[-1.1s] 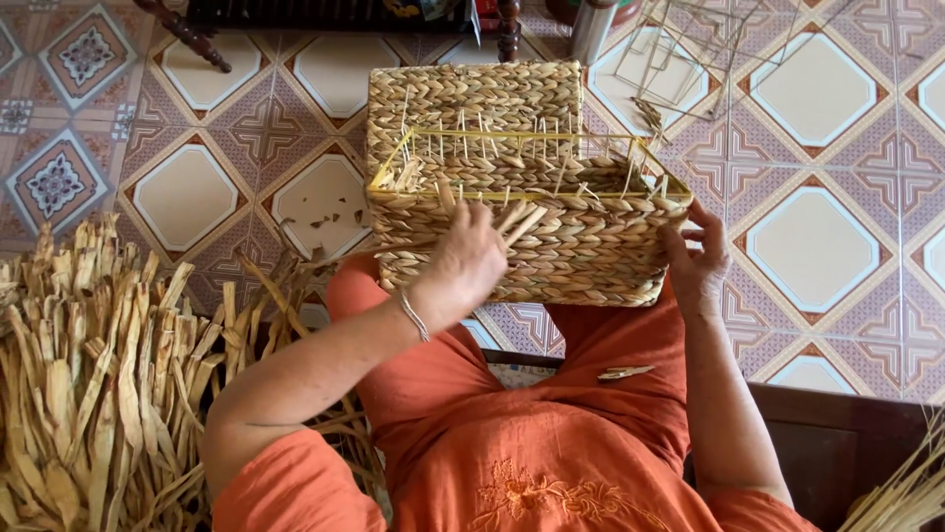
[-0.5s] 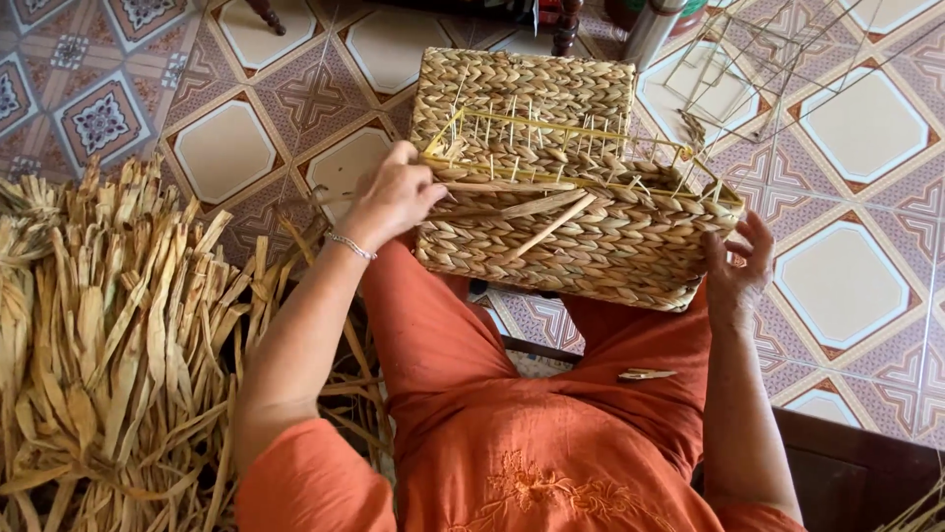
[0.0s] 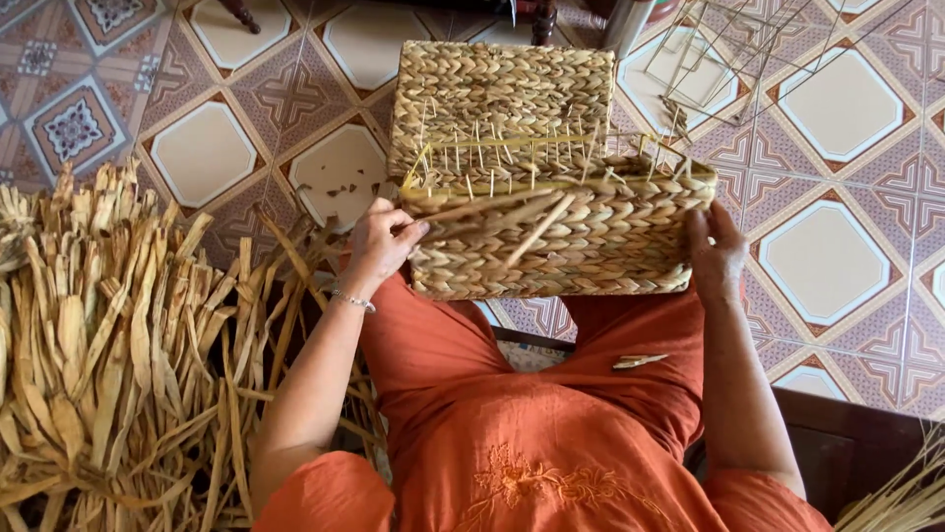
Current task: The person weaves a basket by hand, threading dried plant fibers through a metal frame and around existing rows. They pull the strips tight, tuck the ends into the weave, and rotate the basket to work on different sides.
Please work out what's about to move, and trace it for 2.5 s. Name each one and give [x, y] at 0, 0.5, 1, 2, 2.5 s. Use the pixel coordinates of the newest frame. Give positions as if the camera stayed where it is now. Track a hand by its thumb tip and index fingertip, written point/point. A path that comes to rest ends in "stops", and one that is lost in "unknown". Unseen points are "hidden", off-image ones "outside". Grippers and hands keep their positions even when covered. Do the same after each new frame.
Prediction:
dried fiber weaving strip: [475, 208] [456, 215] [463, 201] [490, 168] [505, 214]
left hand: [426, 227]/[411, 232] [478, 242]/[467, 211] [530, 259]/[526, 263] [472, 213]/[514, 175] [489, 227]/[491, 226]
right hand: [693, 213]/[704, 193] [579, 202]/[562, 186] [541, 198]/[539, 186] [543, 208]/[531, 199] [537, 193]/[541, 192]

